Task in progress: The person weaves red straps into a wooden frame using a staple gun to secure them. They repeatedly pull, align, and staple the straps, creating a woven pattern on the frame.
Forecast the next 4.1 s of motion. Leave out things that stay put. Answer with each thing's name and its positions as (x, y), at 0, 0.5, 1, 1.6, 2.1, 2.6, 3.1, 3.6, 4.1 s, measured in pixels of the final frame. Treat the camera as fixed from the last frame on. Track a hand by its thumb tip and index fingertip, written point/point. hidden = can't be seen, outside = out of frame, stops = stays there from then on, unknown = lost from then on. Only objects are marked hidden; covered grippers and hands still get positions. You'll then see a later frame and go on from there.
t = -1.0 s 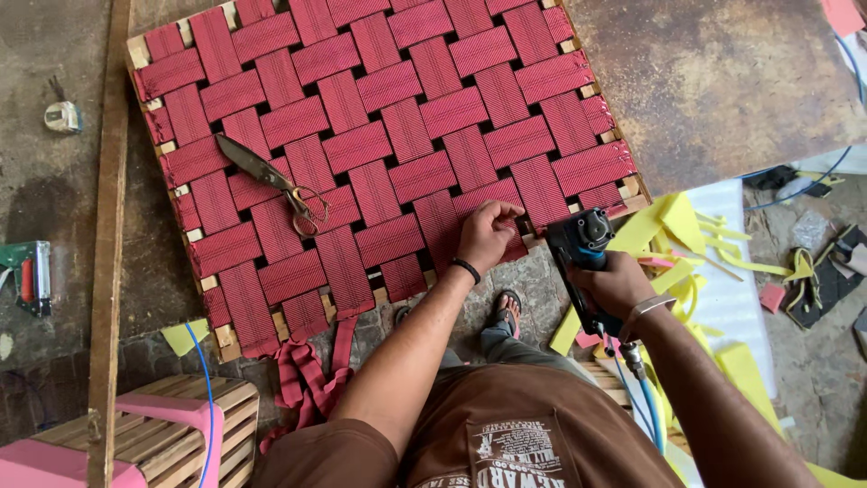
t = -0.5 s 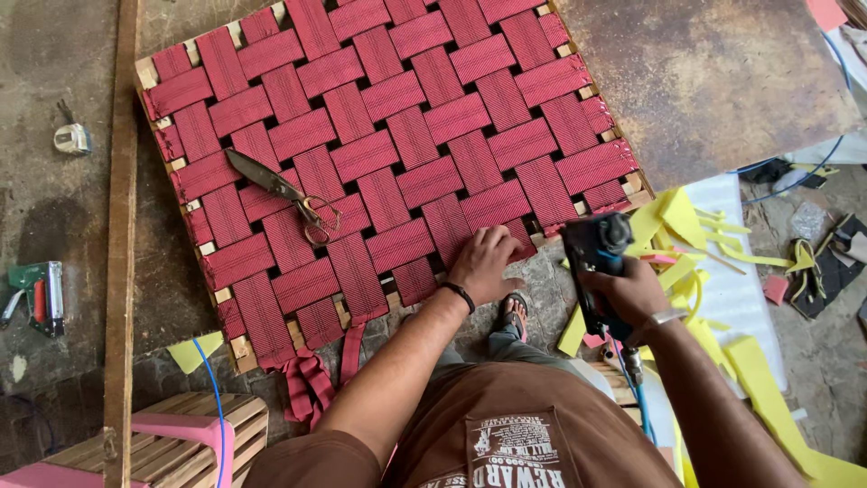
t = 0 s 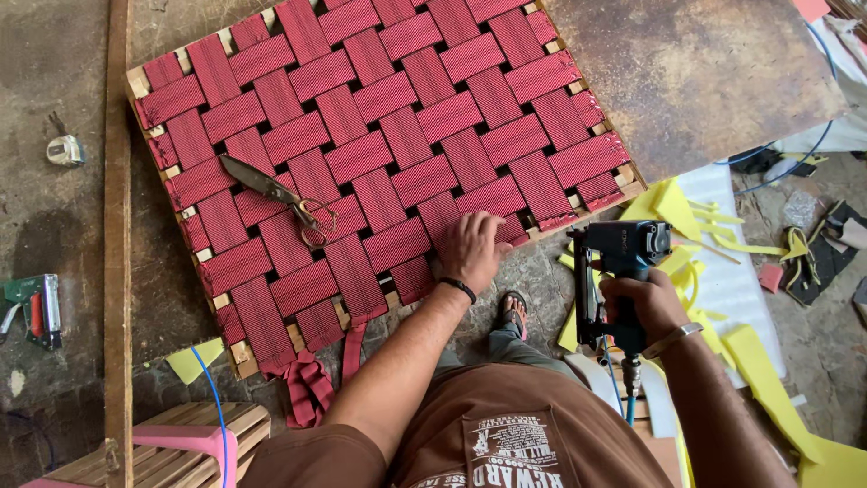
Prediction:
black and blue pneumatic staple gun: (619, 274) (568, 268) (545, 280) (545, 314) (502, 304) (481, 310) (476, 325) (458, 323) (443, 326)
left hand: (509, 246)/(498, 227) (503, 249)/(494, 244) (456, 250)/(470, 235) (456, 274)/(446, 265) (419, 273)/(434, 266) (405, 333)/(395, 304) (403, 294)/(390, 296) (397, 295)/(388, 299) (364, 294)/(372, 280)
right hand: (605, 282)/(608, 285) (557, 280)/(567, 290) (535, 290)/(546, 298) (528, 324)/(538, 333) (490, 316)/(499, 323) (467, 326)/(475, 325) (458, 339)/(470, 346) (442, 333)/(446, 332) (428, 342)/(434, 343)

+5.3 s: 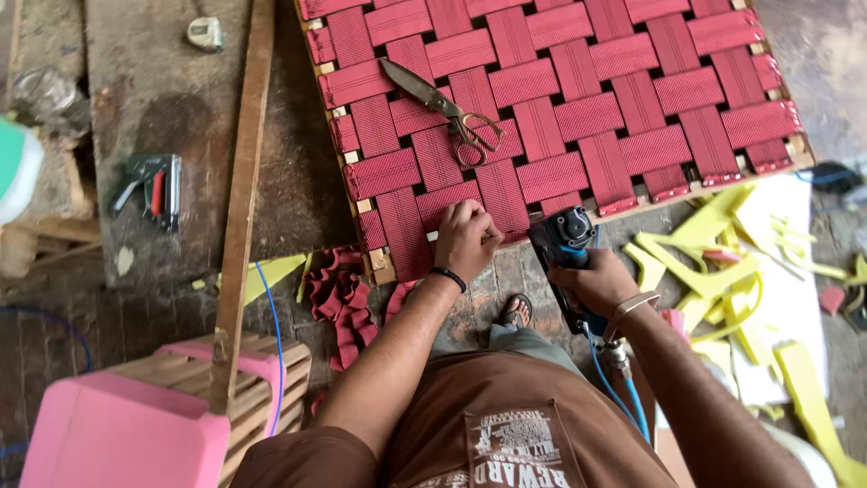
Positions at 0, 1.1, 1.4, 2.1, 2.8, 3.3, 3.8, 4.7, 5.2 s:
black and blue pneumatic staple gun: (569, 262) (546, 284) (523, 277) (481, 285) (447, 289) (412, 296) (444, 294) (518, 291) (540, 281)
left hand: (501, 236)/(487, 237) (476, 242)/(456, 238) (459, 244)/(449, 241) (397, 252)/(415, 233) (389, 255)/(382, 255) (322, 249)/(334, 242) (323, 246)/(333, 235) (420, 213)/(431, 211) (428, 212)/(438, 211)
right hand: (555, 276)/(561, 280) (525, 294)/(537, 317) (507, 285)/(513, 292) (469, 294)/(477, 305) (431, 299)/(446, 317) (397, 309)/(407, 314) (425, 299)/(439, 319) (498, 297)/(508, 312) (517, 293)/(532, 314)

